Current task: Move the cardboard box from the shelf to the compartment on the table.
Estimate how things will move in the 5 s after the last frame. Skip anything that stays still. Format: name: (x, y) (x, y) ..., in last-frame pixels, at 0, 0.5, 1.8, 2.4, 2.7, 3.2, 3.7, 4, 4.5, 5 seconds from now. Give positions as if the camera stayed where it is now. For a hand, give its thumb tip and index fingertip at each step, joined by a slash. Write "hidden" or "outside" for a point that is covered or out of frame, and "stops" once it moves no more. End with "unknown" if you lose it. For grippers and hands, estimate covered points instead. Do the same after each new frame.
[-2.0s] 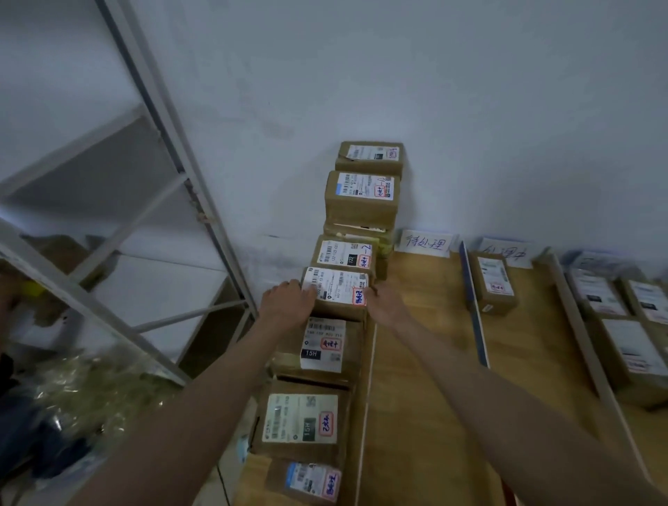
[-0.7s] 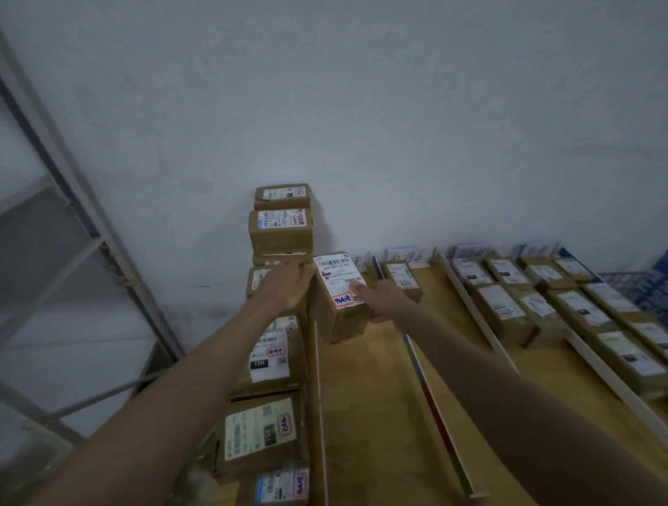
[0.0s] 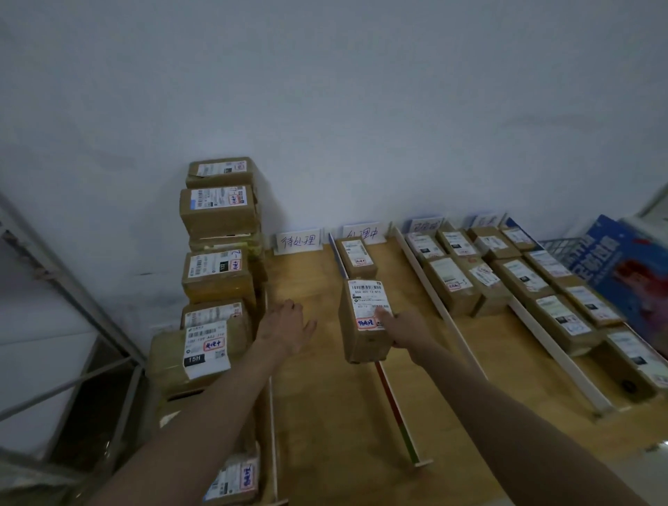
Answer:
small narrow cardboard box with white label: (365, 318) (358, 282) (319, 254) stops
cardboard box with blue-cornered label: (219, 209) (219, 209) (219, 209) (219, 209) (219, 209) (219, 209) (220, 207) (215, 217) (265, 233) (388, 255)
left hand: (315, 316)/(299, 308) (317, 278)/(300, 276) (306, 260)/(295, 258) (291, 248)/(276, 246) (243, 239)/(232, 236) (191, 198)/(173, 203) (200, 198)/(181, 209) (203, 199)/(179, 199) (235, 198)/(231, 201) (339, 259)/(324, 257)
right hand: (378, 308)/(377, 321) (365, 270)/(365, 285) (327, 245)/(333, 252) (324, 230)/(329, 221) (292, 218)/(297, 213) (246, 193)/(254, 194) (237, 201)/(246, 202) (232, 211)/(243, 211) (280, 227)/(289, 234) (400, 254)/(405, 263)

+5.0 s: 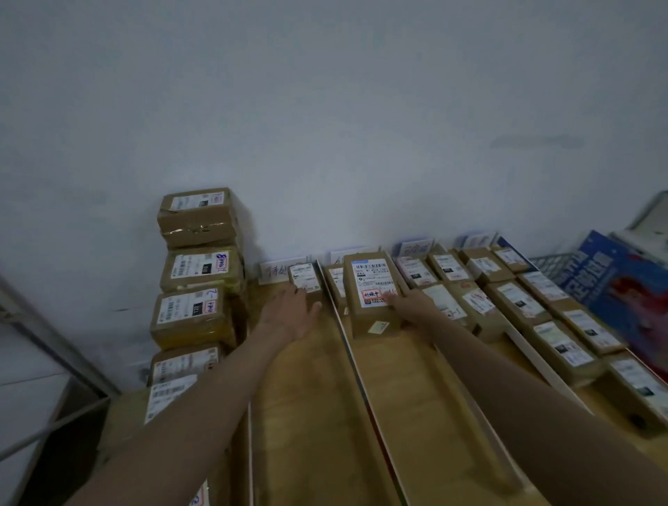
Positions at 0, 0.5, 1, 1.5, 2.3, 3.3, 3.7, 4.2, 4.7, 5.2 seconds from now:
cardboard box with blue-cornered label: (373, 292) (419, 294) (403, 282) (380, 275) stops
taped cardboard box with crosswise 15H label: (165, 407) (165, 407) (165, 407) (165, 407) (165, 407) (165, 407) (165, 407) (169, 414) (167, 394) (244, 374)
left hand: (319, 300)/(304, 296) (378, 305)/(361, 300) (372, 294)/(358, 293) (358, 279)/(344, 272) (353, 287)/(338, 281) (260, 349)/(243, 337) (142, 393)/(127, 373) (130, 420)/(110, 399) (129, 377)/(131, 341) (207, 367)/(201, 346)
right hand: (384, 292)/(391, 301) (432, 290)/(437, 302) (412, 279)/(415, 290) (386, 275)/(389, 286) (389, 269)/(390, 254) (321, 321)/(326, 305) (237, 360)/(247, 344) (198, 393)/(209, 377) (184, 401)/(206, 379) (261, 377)/(269, 382)

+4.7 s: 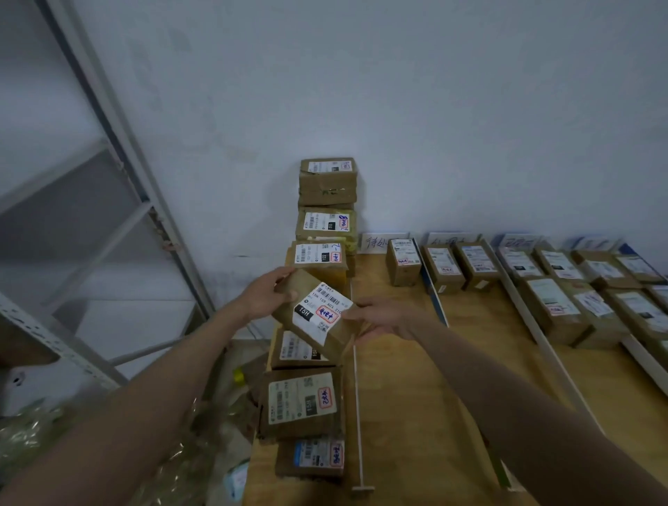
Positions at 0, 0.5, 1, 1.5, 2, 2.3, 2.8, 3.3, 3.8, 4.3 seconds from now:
taped cardboard box with crosswise 15H label: (316, 313) (377, 310) (430, 335) (497, 331) (514, 328) (493, 320) (462, 311) stops
left hand: (298, 291)/(296, 266) (355, 296)/(345, 281) (388, 327)/(377, 308) (453, 327)/(435, 311) (475, 333)/(452, 320) (459, 322)/(438, 313) (433, 312)/(418, 302) (433, 303)/(416, 289) (423, 336)/(400, 318) (325, 380)/(302, 359)
right hand: (339, 316)/(345, 309) (395, 314)/(397, 322) (449, 342)/(455, 356) (525, 335)/(524, 347) (534, 330)/(532, 344) (509, 324)/(507, 335) (475, 318)/(479, 326) (483, 297)/(491, 290) (476, 316)/(473, 296) (404, 357)/(406, 334)

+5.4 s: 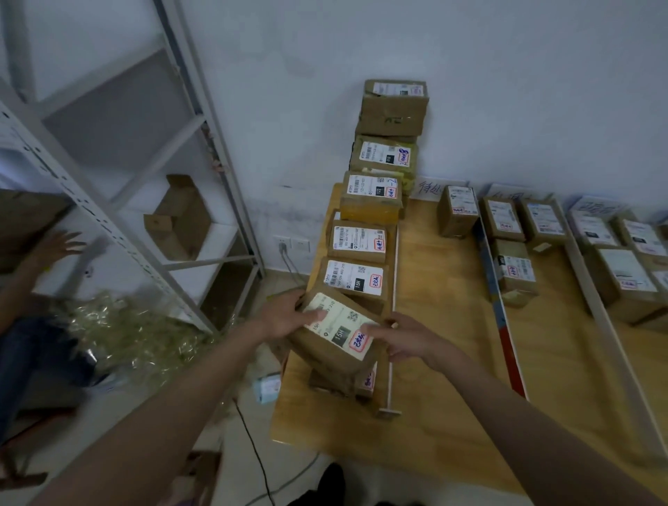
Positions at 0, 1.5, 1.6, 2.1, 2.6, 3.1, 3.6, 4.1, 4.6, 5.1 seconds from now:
wide cardboard box with yellowish label: (336, 332) outside outside outside (656, 356) (647, 352) stops
left hand: (327, 314)/(319, 302) outside/(654, 318) outside/(662, 323) (656, 339)/(622, 320) (620, 340)/(591, 326) (616, 340)/(586, 327) (613, 327)/(578, 310) (470, 351)/(435, 332) (337, 293)/(321, 282) (338, 274)/(317, 274)
right hand: (360, 327)/(371, 326) outside outside outside outside outside outside (559, 313)/(547, 292) (409, 286)/(416, 275) (382, 284)/(389, 280)

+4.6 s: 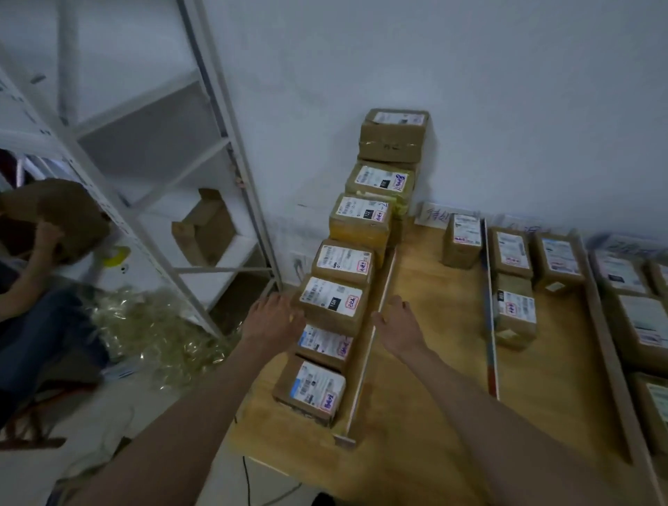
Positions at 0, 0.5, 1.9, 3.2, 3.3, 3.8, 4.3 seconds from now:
cardboard box with lengthwise white 15H label: (331, 303) (335, 306) (449, 325) outside outside outside outside
left hand: (301, 309)/(291, 297) (315, 291)/(299, 289) (408, 293)/(400, 276) outside outside outside/(663, 369) outside/(666, 361)
right hand: (376, 310)/(389, 300) (356, 305)/(367, 302) (460, 329)/(457, 346) outside outside outside outside

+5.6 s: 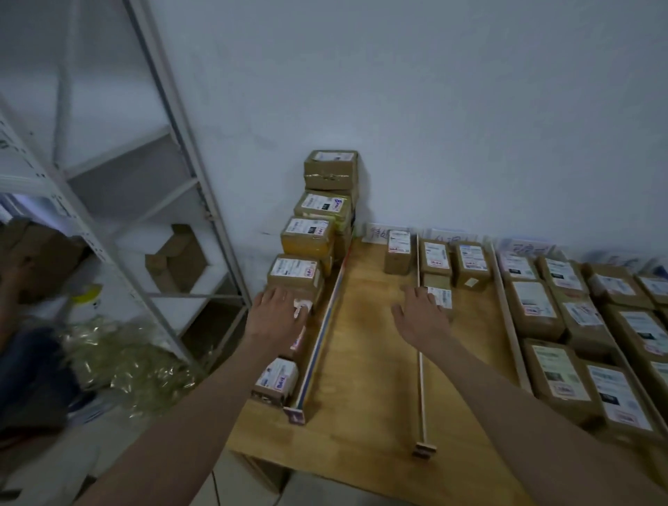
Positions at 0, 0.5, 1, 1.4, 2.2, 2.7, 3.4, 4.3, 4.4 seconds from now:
yellow-taped cardboard box with 122 label: (307, 236) (307, 236) (307, 236) (313, 245) (309, 239) (365, 266) (490, 322) (471, 311) (467, 311)
left hand: (304, 304)/(292, 292) (273, 262)/(266, 251) (283, 225)/(276, 219) (295, 225)/(285, 231) (291, 208)/(288, 210) (324, 230)/(323, 228) (427, 292)/(419, 285) (442, 281)/(433, 269) (438, 283)/(428, 272)
right hand: (395, 302)/(403, 288) (342, 263)/(354, 255) (327, 226)/(336, 226) (326, 225)/(331, 234) (310, 224)/(319, 230) (362, 257)/(367, 271) (502, 316)/(509, 330) (483, 304)/(489, 311) (481, 304)/(489, 311)

